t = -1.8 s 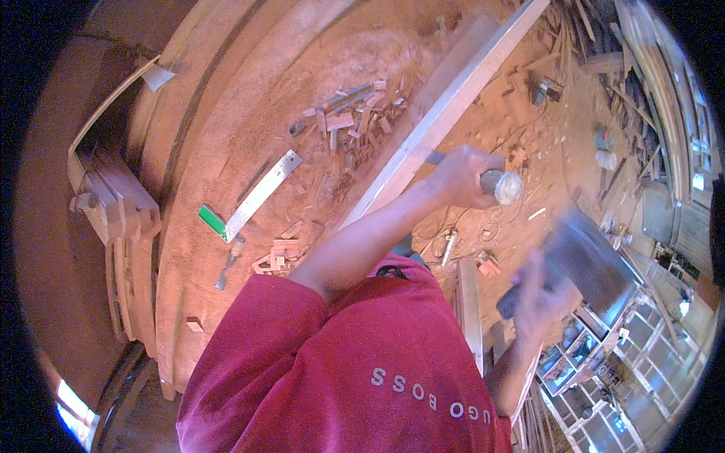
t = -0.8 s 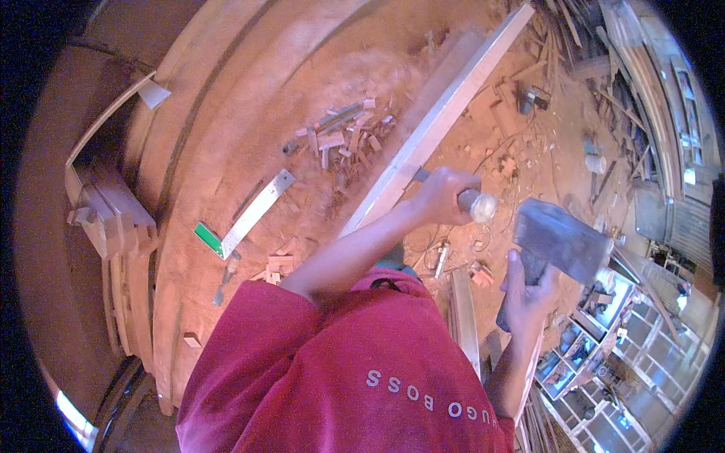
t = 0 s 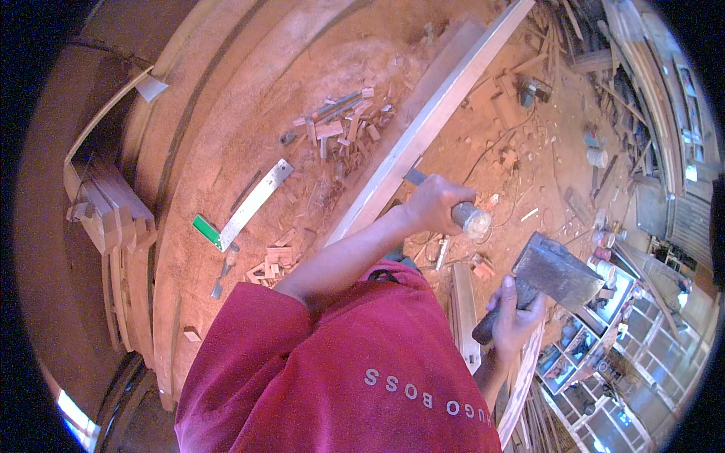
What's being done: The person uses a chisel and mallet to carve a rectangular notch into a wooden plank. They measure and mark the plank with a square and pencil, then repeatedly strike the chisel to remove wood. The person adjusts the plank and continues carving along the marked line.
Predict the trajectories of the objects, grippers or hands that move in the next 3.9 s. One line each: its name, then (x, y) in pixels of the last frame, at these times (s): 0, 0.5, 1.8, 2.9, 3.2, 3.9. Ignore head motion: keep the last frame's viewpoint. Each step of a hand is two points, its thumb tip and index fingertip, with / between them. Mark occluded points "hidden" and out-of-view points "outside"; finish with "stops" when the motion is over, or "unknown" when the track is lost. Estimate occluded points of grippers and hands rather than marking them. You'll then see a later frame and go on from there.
wood chisel with round handle: (454, 207) (444, 194) (433, 142) (457, 213) (455, 214) (461, 203)
short-handled steel hatchet used as mallet: (542, 284) (521, 253) (550, 274) (545, 281) (539, 276) (532, 271)
left hand: (467, 224)/(462, 208) (463, 213)/(455, 195) (451, 146)/(447, 141) (475, 231)/(469, 216) (472, 231)/(465, 215) (473, 222)/(469, 203)
right hand: (511, 278)/(518, 281) (492, 255)/(503, 238) (525, 290)/(532, 278) (518, 274)/(523, 280) (509, 271)/(515, 274) (499, 270)/(506, 271)

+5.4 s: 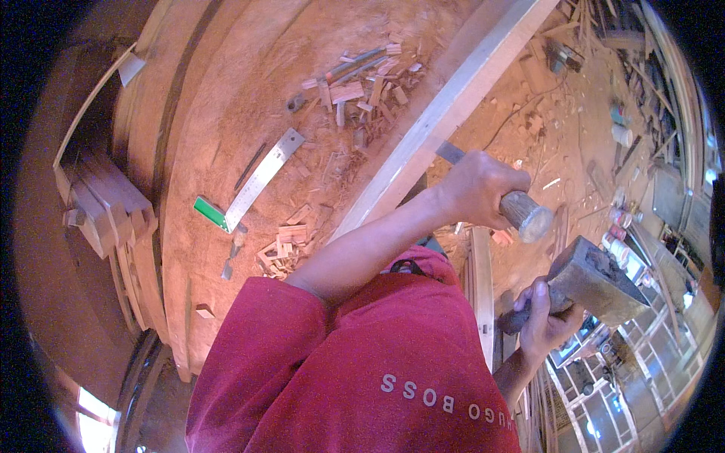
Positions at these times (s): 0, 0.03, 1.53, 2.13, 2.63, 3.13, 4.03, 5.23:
wood chisel with round handle: (498, 196) (498, 195) (495, 203) (516, 185) (515, 179) (518, 178) (512, 183) (512, 175)
short-handled steel hatchet used as mallet: (581, 289) (581, 288) (585, 298) (591, 295) (589, 288) (589, 285) (594, 280) (593, 267)
left hand: (514, 217)/(511, 199) (514, 217)/(511, 199) (513, 229)/(507, 209) (532, 206)/(527, 188) (533, 206)/(529, 182) (532, 201)/(530, 180) (528, 205)/(524, 186) (528, 196)/(523, 177)
right hand: (539, 282)/(547, 281) (540, 282)/(547, 282) (547, 282)/(557, 281) (555, 281)/(565, 281) (552, 278)/(565, 274) (553, 276)/(564, 274) (559, 270)/(568, 269) (568, 260)/(567, 267)

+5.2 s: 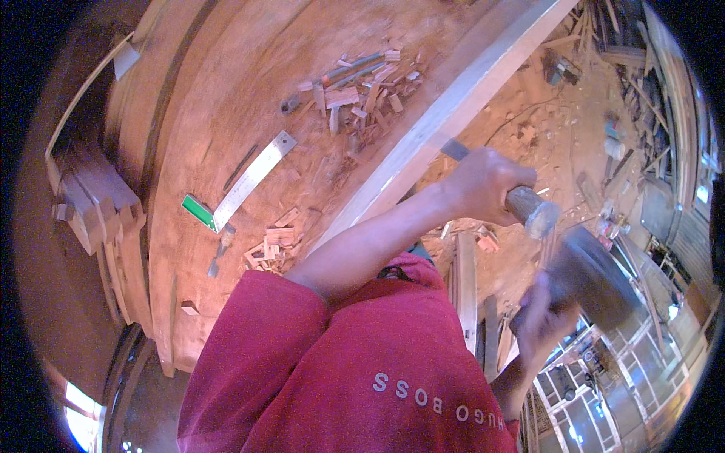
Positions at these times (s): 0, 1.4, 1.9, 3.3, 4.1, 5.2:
wood chisel with round handle: (503, 191) (504, 201) (507, 198) (485, 146) (497, 136) (504, 192)
short-handled steel hatchet used as mallet: (578, 287) (582, 306) (582, 306) (564, 277) (559, 309) (561, 303)
left hand: (518, 213)/(514, 195) (517, 223)/(515, 203) (521, 215)/(517, 200) (508, 177)/(508, 154) (509, 154)/(502, 153) (515, 217)/(517, 195)
right hand: (553, 278)/(552, 285) (549, 293)/(562, 288) (548, 293)/(560, 289) (528, 278)/(533, 273) (534, 315)/(539, 304) (537, 295)/(539, 292)

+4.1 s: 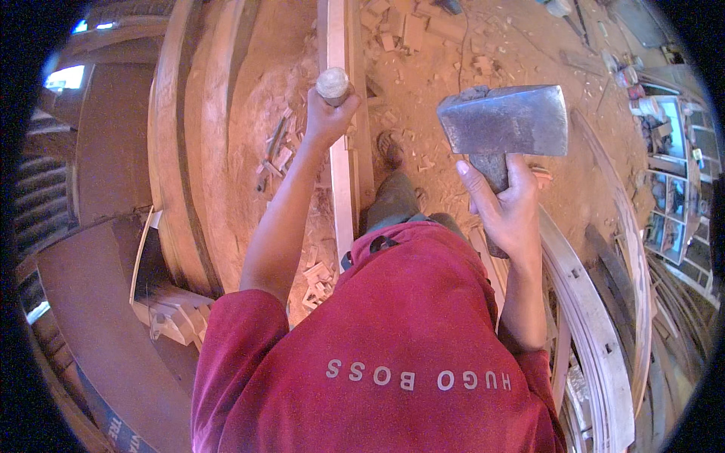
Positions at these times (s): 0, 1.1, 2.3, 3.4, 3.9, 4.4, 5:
wood chisel with round handle: (333, 96) (388, 117) (349, 114) (326, 118) (322, 118) (320, 122) (387, 139)
short-handled steel hatchet used as mallet: (496, 140) (481, 132) (422, 76) (449, 98) (447, 102) (443, 102) (469, 119)
left hand: (355, 95)/(352, 99) (412, 121)/(396, 108) (369, 113)/(362, 99) (353, 105)/(343, 112) (349, 104)/(340, 111) (342, 110)/(339, 115) (409, 147)/(398, 127)
right hand: (462, 167)/(475, 157) (451, 150)/(462, 148) (363, 115)/(370, 81) (421, 153)/(437, 125) (422, 155)/(436, 125) (420, 155)/(434, 129) (433, 151)/(449, 138)

